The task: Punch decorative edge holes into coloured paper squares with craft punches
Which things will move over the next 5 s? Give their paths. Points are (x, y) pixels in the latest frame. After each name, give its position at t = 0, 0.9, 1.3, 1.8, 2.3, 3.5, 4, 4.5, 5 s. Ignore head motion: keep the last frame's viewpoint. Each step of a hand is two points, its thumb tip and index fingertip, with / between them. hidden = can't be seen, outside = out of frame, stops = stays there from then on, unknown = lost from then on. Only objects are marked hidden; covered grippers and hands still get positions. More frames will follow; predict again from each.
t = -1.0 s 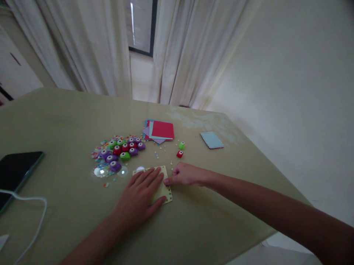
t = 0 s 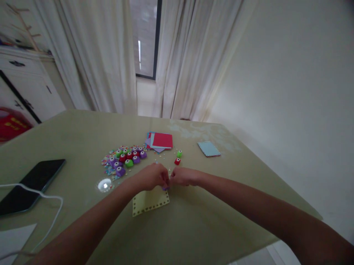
yellow paper square: (150, 197) (150, 197) (150, 197) (150, 197) (150, 197) (155, 191) (151, 189) stops
purple craft punch: (165, 188) (165, 189) (164, 188) (165, 187) (165, 188) (167, 187) (177, 166) stops
purple craft punch: (120, 172) (120, 172) (120, 172) (120, 172) (120, 172) (120, 172) (120, 172) (132, 174) (164, 199)
left hand: (169, 187)/(168, 180) (168, 187)/(168, 183) (166, 188)/(165, 184) (166, 186)/(165, 182) (170, 184)/(168, 180) (155, 195)/(160, 177) (147, 183)/(150, 170) (137, 175)/(138, 172) (153, 198)/(162, 185)
right hand: (165, 187)/(175, 185) (162, 192)/(163, 188) (161, 189)/(171, 187) (162, 180)/(172, 184) (167, 181)/(169, 185) (168, 193)/(166, 186) (180, 171)/(179, 163) (171, 180)/(170, 176) (158, 208)/(158, 196)

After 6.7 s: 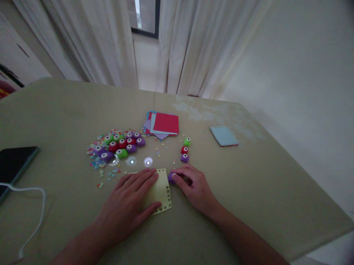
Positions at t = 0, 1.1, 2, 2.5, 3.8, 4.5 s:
purple craft punch: (173, 177) (169, 184) (170, 184) hidden (183, 162) (183, 161)
green craft punch: (122, 153) (122, 153) (122, 153) (122, 153) (122, 153) (175, 181)
left hand: (158, 200)/(159, 175) (159, 203)/(161, 176) (160, 203)/(163, 176) (160, 202)/(164, 178) (123, 162)/(124, 148) (159, 202)/(164, 180)
right hand: (172, 175)/(169, 174) (168, 183)/(166, 180) (179, 172)/(192, 187) (150, 175)/(165, 191) (181, 170)/(178, 168) (171, 190)/(170, 176)

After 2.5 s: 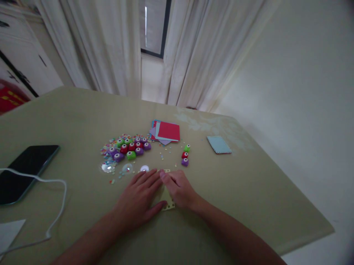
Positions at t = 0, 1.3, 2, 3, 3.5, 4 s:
green craft punch: (131, 155) (131, 155) (177, 182) (175, 178) (177, 177) (175, 179)
left hand: (163, 200)/(167, 178) (133, 162)/(134, 150) (163, 198)/(169, 178) (160, 198)/(163, 175) (161, 198)/(163, 175) (161, 200)/(166, 174)
right hand: (158, 171)/(170, 187) (182, 172)/(180, 170) (175, 187)/(173, 176) (176, 174)/(174, 173) (177, 173)/(176, 172) (174, 178)/(172, 174)

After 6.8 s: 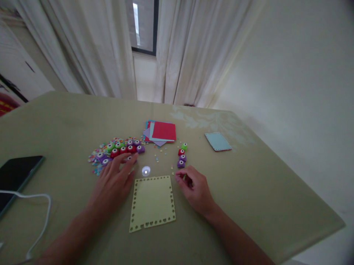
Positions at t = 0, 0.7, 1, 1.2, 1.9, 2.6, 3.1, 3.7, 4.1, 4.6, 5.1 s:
yellow paper square: (153, 202) (153, 202) (153, 202) (153, 202) (153, 202) (155, 195) (157, 195) (158, 194) (159, 197) (160, 198) (160, 200)
purple craft punch: hidden (165, 201) (168, 212) (168, 216) (168, 202) (175, 177) stops
left hand: (133, 170)/(137, 156) (161, 212)/(166, 186) (167, 239)/(167, 193) (170, 239)/(171, 196) (164, 224)/(165, 186) (154, 201)/(160, 181) (153, 201)/(161, 181) (154, 200)/(161, 180) (154, 202)/(162, 182) (154, 202)/(164, 184) (155, 205)/(162, 183)
right hand: (178, 177)/(176, 177) (157, 215)/(159, 202) (160, 234)/(159, 208) (160, 238)/(158, 210) (160, 216)/(161, 198) (175, 175)/(173, 175) (175, 174)/(173, 176) (174, 177)/(174, 179) (176, 173)/(175, 178) stops

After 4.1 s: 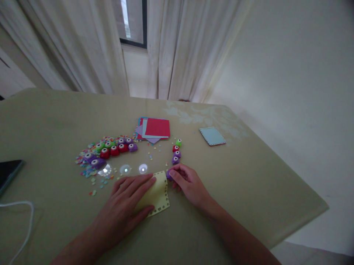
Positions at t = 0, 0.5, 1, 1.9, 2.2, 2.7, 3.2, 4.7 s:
yellow paper square: (151, 196) (152, 195) (152, 198) (151, 196) (152, 196) (152, 196) (154, 197) (155, 206)
left hand: (149, 200)/(156, 179) (148, 200)/(158, 181) (149, 203)/(156, 181) (149, 200)/(153, 179) (150, 201)/(155, 181) (151, 200)/(156, 181) (150, 201)/(158, 182) (155, 219)/(165, 195)
right hand: (169, 169)/(169, 174) (168, 171)/(169, 174) (168, 170)/(171, 173) (169, 169)/(172, 173) (168, 169)/(172, 174) (168, 170)/(171, 174) (169, 170)/(172, 176) (166, 178)/(168, 178)

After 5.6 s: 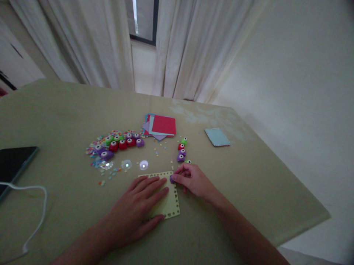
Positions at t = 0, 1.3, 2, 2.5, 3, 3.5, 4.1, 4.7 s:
yellow paper square: (160, 200) (160, 201) (152, 195) (153, 193) (154, 194) stops
purple craft punch: (173, 179) (184, 167) hidden hidden (187, 162) stops
purple craft punch: (140, 142) (140, 142) (159, 160) (170, 170) (167, 173) stops
left hand: (160, 213)/(171, 191) (161, 213)/(169, 192) (153, 197)/(157, 175) (154, 195)/(157, 174) (153, 198)/(157, 174) (154, 198)/(159, 176) stops
right hand: (170, 176)/(175, 177) (182, 163)/(183, 162) (160, 162)/(157, 159) (171, 174)/(169, 167) (169, 176)/(164, 169) (169, 177)/(163, 171) (164, 169)/(169, 169) (163, 170)/(171, 176)

